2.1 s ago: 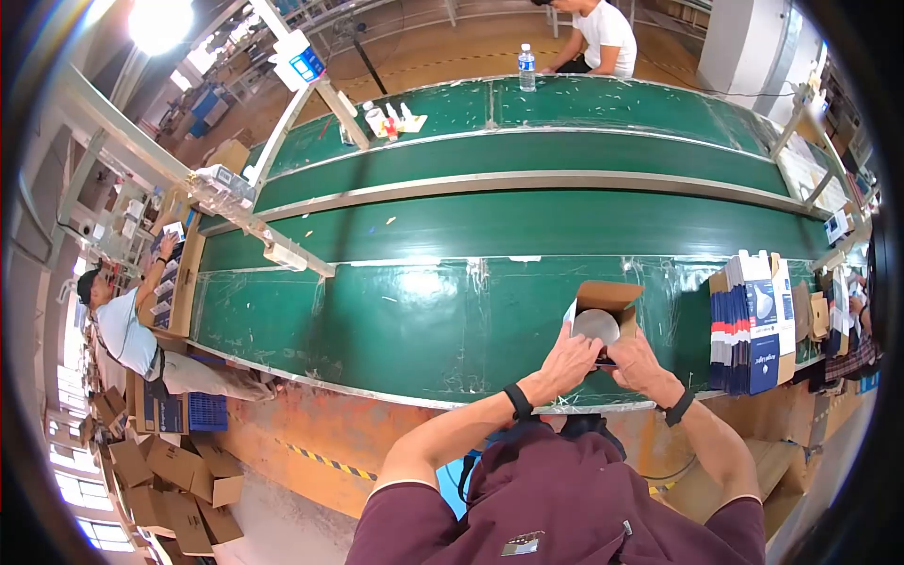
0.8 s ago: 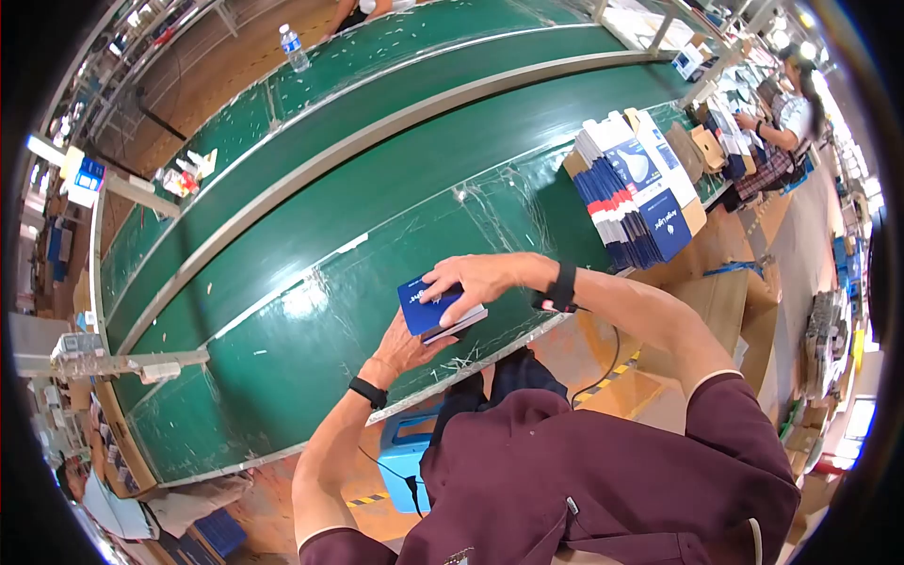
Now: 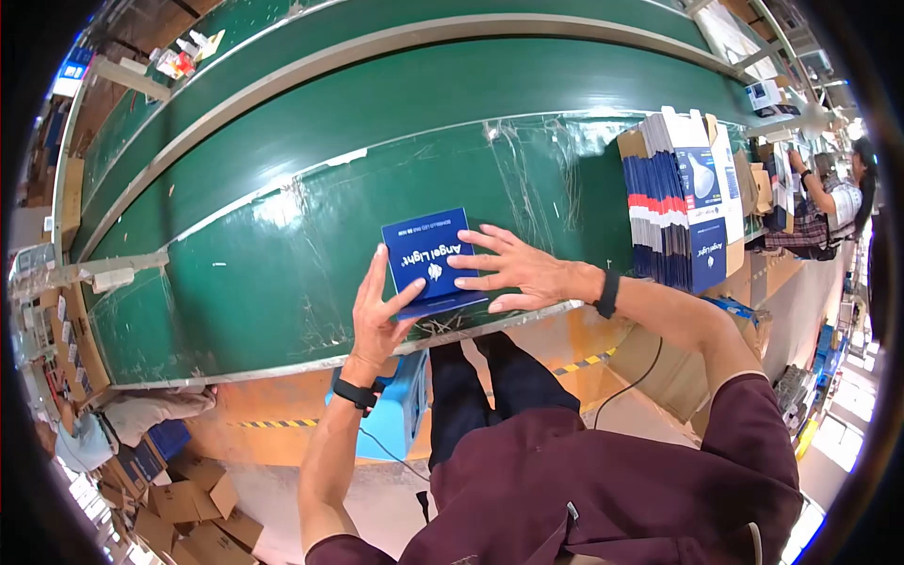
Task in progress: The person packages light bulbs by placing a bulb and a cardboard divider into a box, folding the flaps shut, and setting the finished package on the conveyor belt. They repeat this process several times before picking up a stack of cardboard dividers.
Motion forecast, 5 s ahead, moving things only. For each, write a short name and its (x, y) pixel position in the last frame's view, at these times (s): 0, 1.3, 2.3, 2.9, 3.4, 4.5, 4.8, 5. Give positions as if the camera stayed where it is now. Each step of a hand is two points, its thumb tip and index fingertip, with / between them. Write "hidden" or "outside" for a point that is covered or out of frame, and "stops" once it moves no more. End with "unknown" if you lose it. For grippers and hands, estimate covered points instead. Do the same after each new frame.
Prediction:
blue and white light bulb box: (432, 263) (266, 312) (108, 348) (94, 364) (95, 369) hidden hidden hidden
left hand: (421, 310)/(422, 278) (302, 301)/(241, 301) (121, 343)/(102, 346) (101, 335)/(87, 349) (200, 349)/(188, 351) (395, 279)/(396, 269) (489, 209)/(488, 200) (551, 228)/(543, 220)
right hand: (482, 303)/(460, 288) (321, 286)/(318, 291) (211, 325)/(200, 300) (213, 326)/(202, 301) (206, 328)/(195, 308) (498, 305)/(497, 288) (725, 239)/(720, 231) (775, 208)/(772, 204)

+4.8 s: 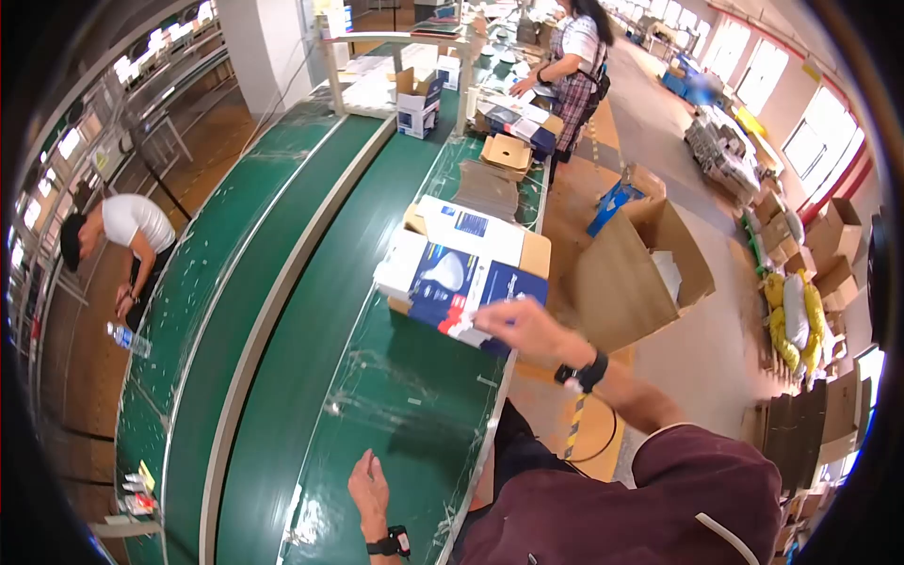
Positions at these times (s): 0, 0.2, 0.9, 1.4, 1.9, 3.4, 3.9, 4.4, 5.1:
bunch of brown cardboard dividers: hidden (500, 157) (489, 164) (489, 161) (484, 164) (492, 161) (483, 155) (373, 462) (378, 492)
left hand: (375, 463)/(371, 455) (412, 434)/(406, 430) (466, 373)/(457, 374) (472, 373)/(461, 373) (480, 379)/(469, 379) (486, 364)/(477, 365) (479, 284)/(461, 286) (375, 475)/(363, 467) (371, 505)/(369, 507)
right hand: (485, 319)/(479, 314) (516, 176)/(513, 174) (491, 174)/(501, 173) (490, 170)/(507, 169) (486, 169)/(499, 172) (500, 157)/(506, 163) (516, 163)/(507, 166) (394, 443)/(374, 430) (368, 476)/(349, 465)

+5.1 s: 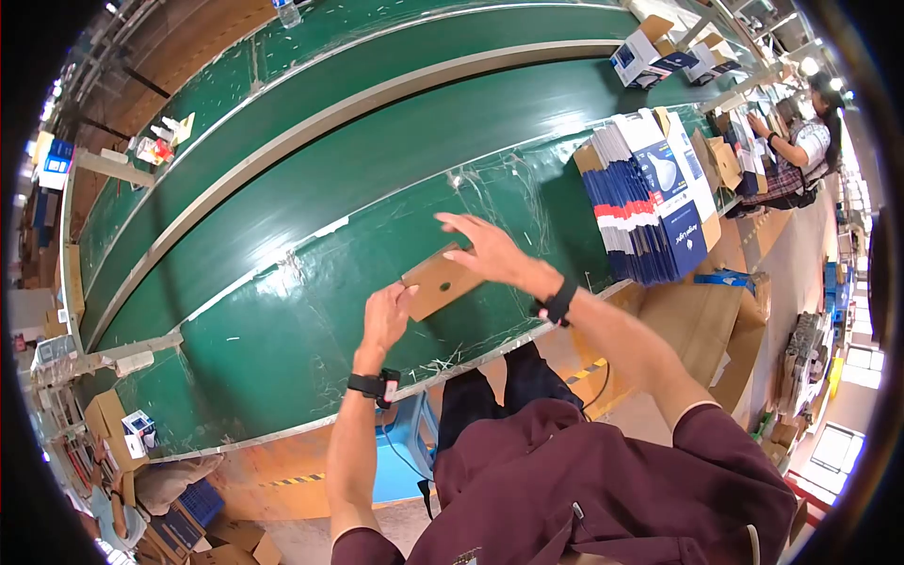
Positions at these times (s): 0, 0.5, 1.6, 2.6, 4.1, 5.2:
bunch of brown cardboard dividers: (441, 282) (444, 293) (461, 308) (441, 302) (600, 214) (726, 160)
left hand: (413, 289)/(404, 290) (424, 294)/(420, 273) (440, 285)/(437, 274) (412, 305)/(412, 307) (597, 200)/(586, 186) (730, 176)/(729, 167)
right hand: (450, 259)/(442, 234) (446, 277)/(434, 260) (461, 289)/(455, 273) (474, 297)/(473, 293) (634, 216)/(649, 189) (736, 182)/(741, 180)

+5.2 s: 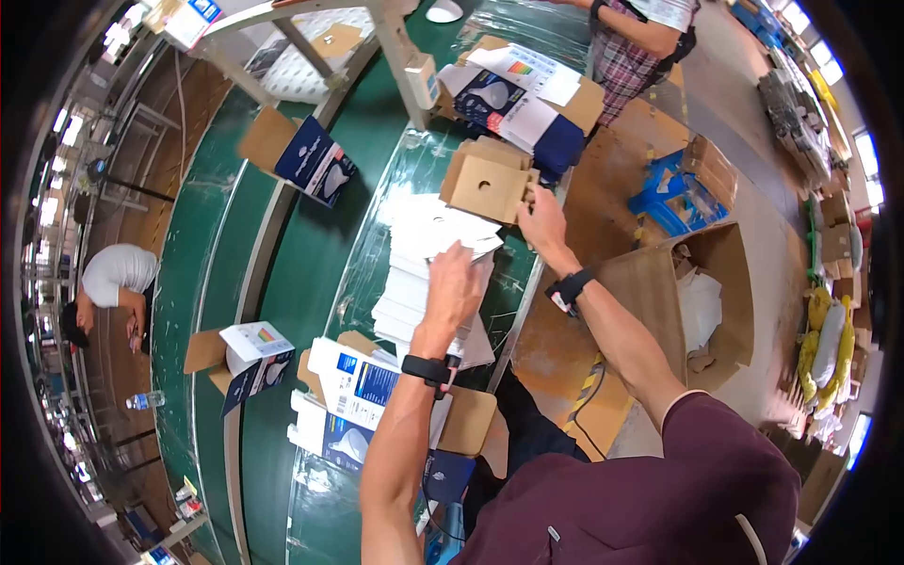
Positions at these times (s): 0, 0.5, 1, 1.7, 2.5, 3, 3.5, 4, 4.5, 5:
blue and white light bulb box: (249, 364) (249, 364) (270, 504) (318, 564) (326, 556) (328, 561) (322, 563) (317, 564) outside (330, 561)
left hand: (475, 267)/(469, 243) (233, 418)/(218, 414) (291, 527)/(293, 526) outside (329, 555)/(333, 552) (321, 558)/(322, 552) unknown
right hand: (522, 202)/(531, 182) (454, 296)/(448, 282) (291, 549)/(287, 518) outside outside outside unknown

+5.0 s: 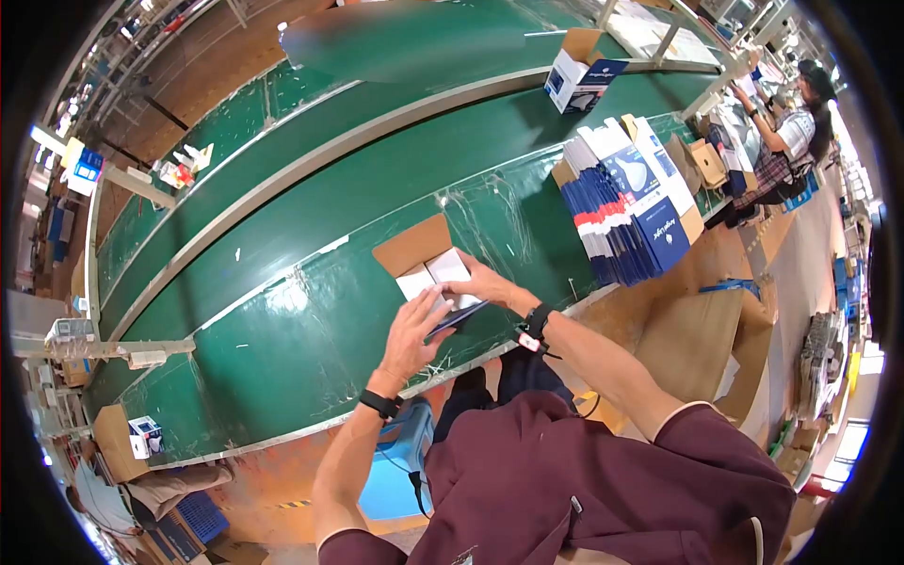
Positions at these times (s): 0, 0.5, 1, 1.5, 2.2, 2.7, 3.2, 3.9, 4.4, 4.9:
blue and white light bulb box: (436, 282) (440, 290) (443, 295) (439, 296) (432, 285) (412, 288) (349, 301) (302, 315) stops
blue and white light bulb box: (581, 78) (581, 78) (581, 78) (581, 78) (581, 78) (581, 78) (530, 67) (474, 178) (430, 289) (415, 313)
left hand: (451, 334)/(452, 311) (450, 328)/(446, 289) (424, 334)/(414, 309) (419, 339)/(434, 312) (426, 303)/(401, 284) (397, 289)/(366, 281) (348, 293)/(296, 292) (421, 260)/(409, 206) (462, 258)/(445, 267) (430, 307)/(436, 318)
right hand: (443, 287)/(440, 257) (452, 281)/(436, 271) (467, 313)/(450, 311) (491, 324)/(471, 311) (448, 291)/(455, 259) (427, 287)/(432, 268) (504, 94)/(519, 80) (523, 163)/(534, 165) (481, 289)/(459, 232) (435, 322)/(446, 298)

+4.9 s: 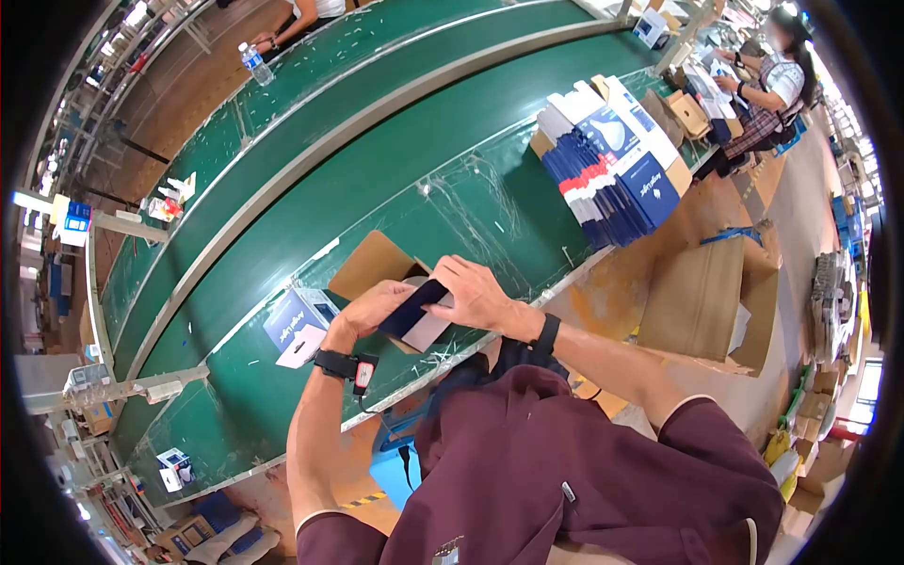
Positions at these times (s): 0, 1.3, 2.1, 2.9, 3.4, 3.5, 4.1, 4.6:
blue and white light bulb box: (405, 302) (388, 302) (409, 288) (423, 302) (451, 313) (447, 316) (400, 307) (388, 306)
left hand: (423, 294)/(431, 305) (371, 288)/(348, 238) (415, 330)/(413, 316) (415, 342)/(425, 315) (414, 335)/(423, 311) (407, 339)/(415, 316) (422, 341)/(423, 317) (400, 345)/(389, 317)
right hand: (429, 309)/(436, 283) (420, 298)/(406, 264) (426, 318)/(430, 311) (416, 300)/(422, 263) (410, 259)/(420, 272) (406, 293)/(413, 289) (414, 335)/(392, 303) (412, 333)/(399, 324)

